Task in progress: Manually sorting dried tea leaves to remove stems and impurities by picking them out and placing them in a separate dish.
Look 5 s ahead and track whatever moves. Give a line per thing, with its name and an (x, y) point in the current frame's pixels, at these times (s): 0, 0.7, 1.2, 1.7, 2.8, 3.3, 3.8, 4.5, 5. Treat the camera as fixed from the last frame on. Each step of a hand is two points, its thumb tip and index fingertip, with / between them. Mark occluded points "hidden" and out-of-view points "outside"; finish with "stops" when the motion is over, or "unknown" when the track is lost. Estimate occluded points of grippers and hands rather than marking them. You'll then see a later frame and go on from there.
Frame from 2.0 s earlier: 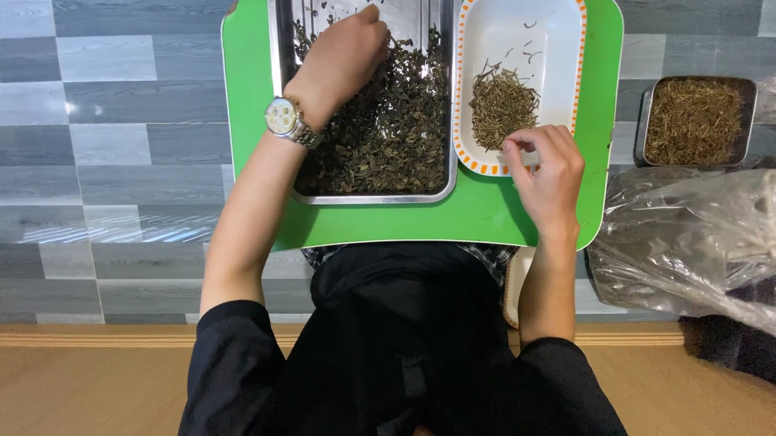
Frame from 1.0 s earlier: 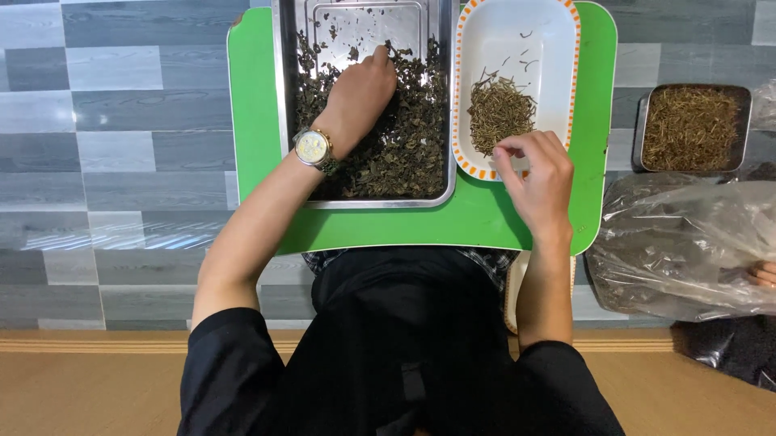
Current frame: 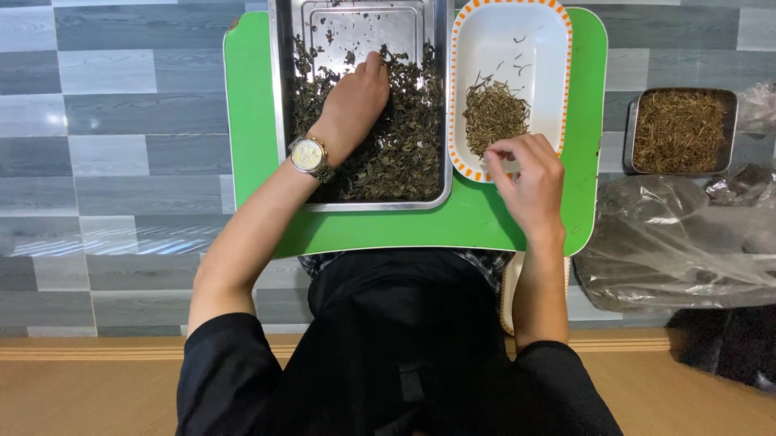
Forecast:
left hand: (356, 93)/(374, 74) (382, 140)/(375, 129) (365, 190)/(349, 159) (348, 169)/(339, 150) (333, 165)/(329, 155) (341, 152)/(321, 140) (345, 159)/(337, 147) (349, 156)/(346, 143) (373, 185)/(357, 154)
right hand: (491, 149)/(493, 152) (448, 160)/(456, 145) (407, 170)/(406, 128) (405, 176)/(404, 141) (382, 127)/(382, 121) (381, 171)/(378, 153) (361, 145)/(366, 142) (375, 148)/(378, 143) (365, 146)/(369, 139)

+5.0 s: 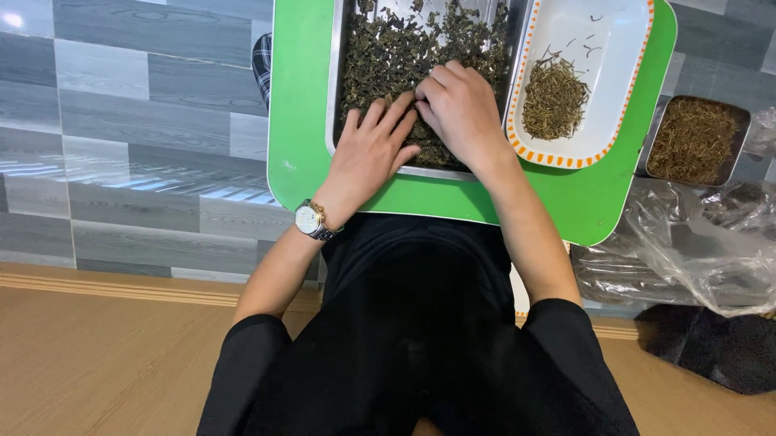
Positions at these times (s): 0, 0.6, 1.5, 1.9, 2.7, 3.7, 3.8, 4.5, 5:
left hand: (421, 148)/(410, 112) (421, 151)/(408, 114) (421, 151)/(405, 116) (420, 151)/(404, 118) (425, 153)/(414, 118) (353, 111)/(351, 93) (355, 103)/(352, 91) (356, 113)/(357, 110) (351, 107)/(361, 110)
right hand: (417, 104)/(425, 97) (417, 100)/(423, 99) (411, 96)/(417, 96) (411, 90)/(418, 95) (505, 105)/(504, 112) (578, 125)/(581, 139) (575, 126)/(578, 140) (557, 128)/(564, 137) (552, 130)/(558, 139)

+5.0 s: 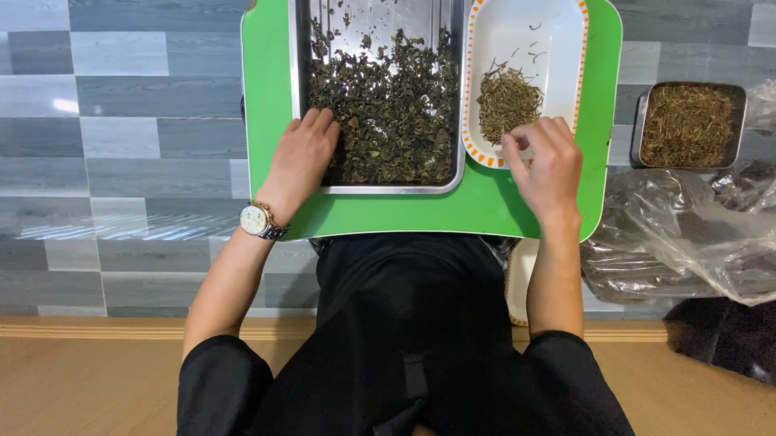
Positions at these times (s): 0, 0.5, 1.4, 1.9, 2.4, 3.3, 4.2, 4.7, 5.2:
small dried tea sprig: hidden hidden (414, 142) (416, 145) (414, 150) (461, 165) hidden hidden hidden
left hand: (322, 139)/(330, 141) (352, 146)/(345, 144) (411, 144)/(409, 149) (414, 151)/(411, 149) (412, 154)/(411, 150) (463, 170)/(462, 169) (377, 140)/(370, 137) (404, 130)/(399, 118) (394, 126)/(402, 112)
right hand: (506, 135)/(513, 143) (447, 152)/(452, 156) (414, 149)/(420, 146) (421, 147)/(424, 150) (418, 149)/(419, 152) (466, 167)/(467, 164) (527, 134)/(525, 134) (518, 140)/(517, 144) (506, 142)/(507, 141)

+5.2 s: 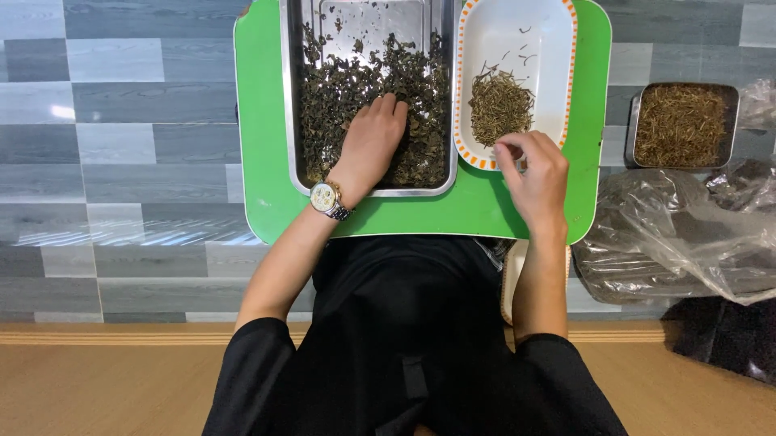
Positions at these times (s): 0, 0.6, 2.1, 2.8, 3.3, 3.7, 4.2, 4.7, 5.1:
thin brown tea stem: hidden hidden (393, 145) (403, 143) (448, 142) hidden hidden hidden hidden
left hand: (389, 129)/(397, 115) (382, 132)/(393, 128) (387, 148)/(387, 143) (386, 142)/(392, 140) (368, 114)/(364, 113) (389, 106)/(386, 113) (384, 114)/(390, 109) (417, 109)/(418, 112) (431, 115)/(433, 114)
right hand: (498, 144)/(500, 143) (468, 149)/(470, 148) (393, 151)/(396, 145) (415, 139)/(412, 139) (451, 145)/(451, 143) (467, 146)/(467, 149) stops

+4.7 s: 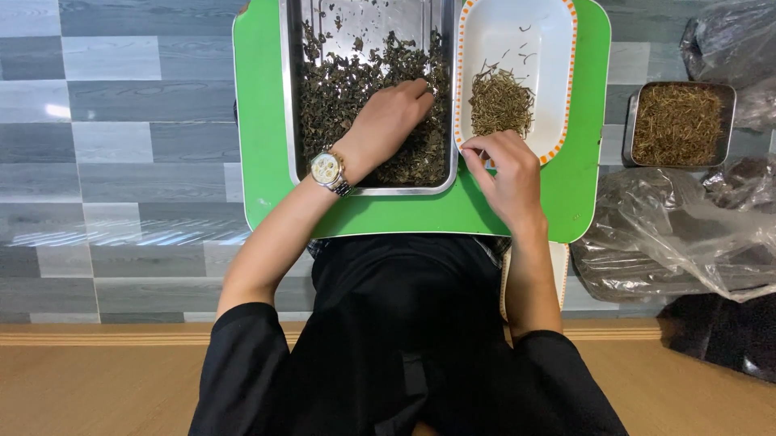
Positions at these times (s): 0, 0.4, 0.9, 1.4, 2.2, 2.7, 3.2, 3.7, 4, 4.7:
left hand: (417, 110)/(417, 113) (430, 115)/(432, 114) (404, 111)/(422, 107) (423, 139)/(430, 126) (413, 127)/(405, 128) (397, 135)/(398, 134) (400, 135)/(399, 123) (402, 129)/(404, 124) (404, 134)/(402, 131) (338, 153)/(335, 151)
right hand: (465, 148)/(465, 150) (466, 148)/(465, 149) (464, 148)/(466, 150) (464, 149)/(464, 150) (442, 150)/(441, 146) (406, 136)/(404, 137) (412, 128)/(413, 129) (414, 124)/(413, 123) (414, 130)/(415, 131) (428, 68)/(436, 72)

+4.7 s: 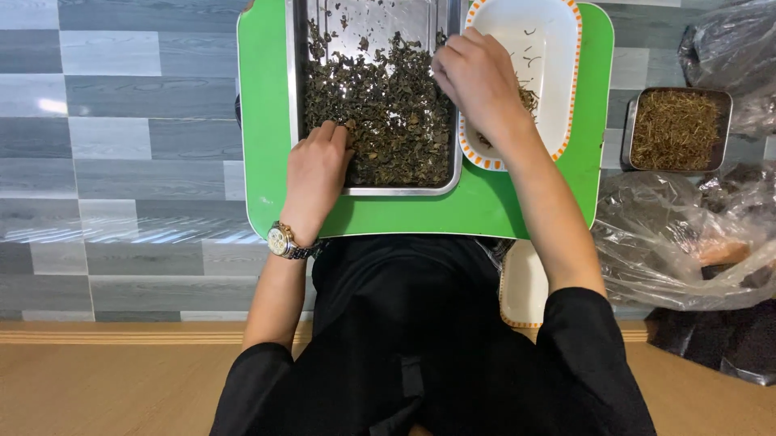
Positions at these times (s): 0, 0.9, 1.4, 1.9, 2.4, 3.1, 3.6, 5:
left hand: (342, 152)/(339, 150) (333, 154)/(334, 153) (344, 148)/(335, 151) (348, 151)/(339, 148) (418, 126)/(405, 100) (409, 76)/(389, 64) (414, 117)/(411, 115) (416, 128)/(420, 120)
right hand: (435, 69)/(442, 73) (428, 54)/(427, 52) (434, 76)/(433, 76) (484, 98)/(479, 95) (526, 118)/(527, 109) (511, 127)/(507, 130) (510, 126)/(505, 129) (437, 131)/(438, 130)

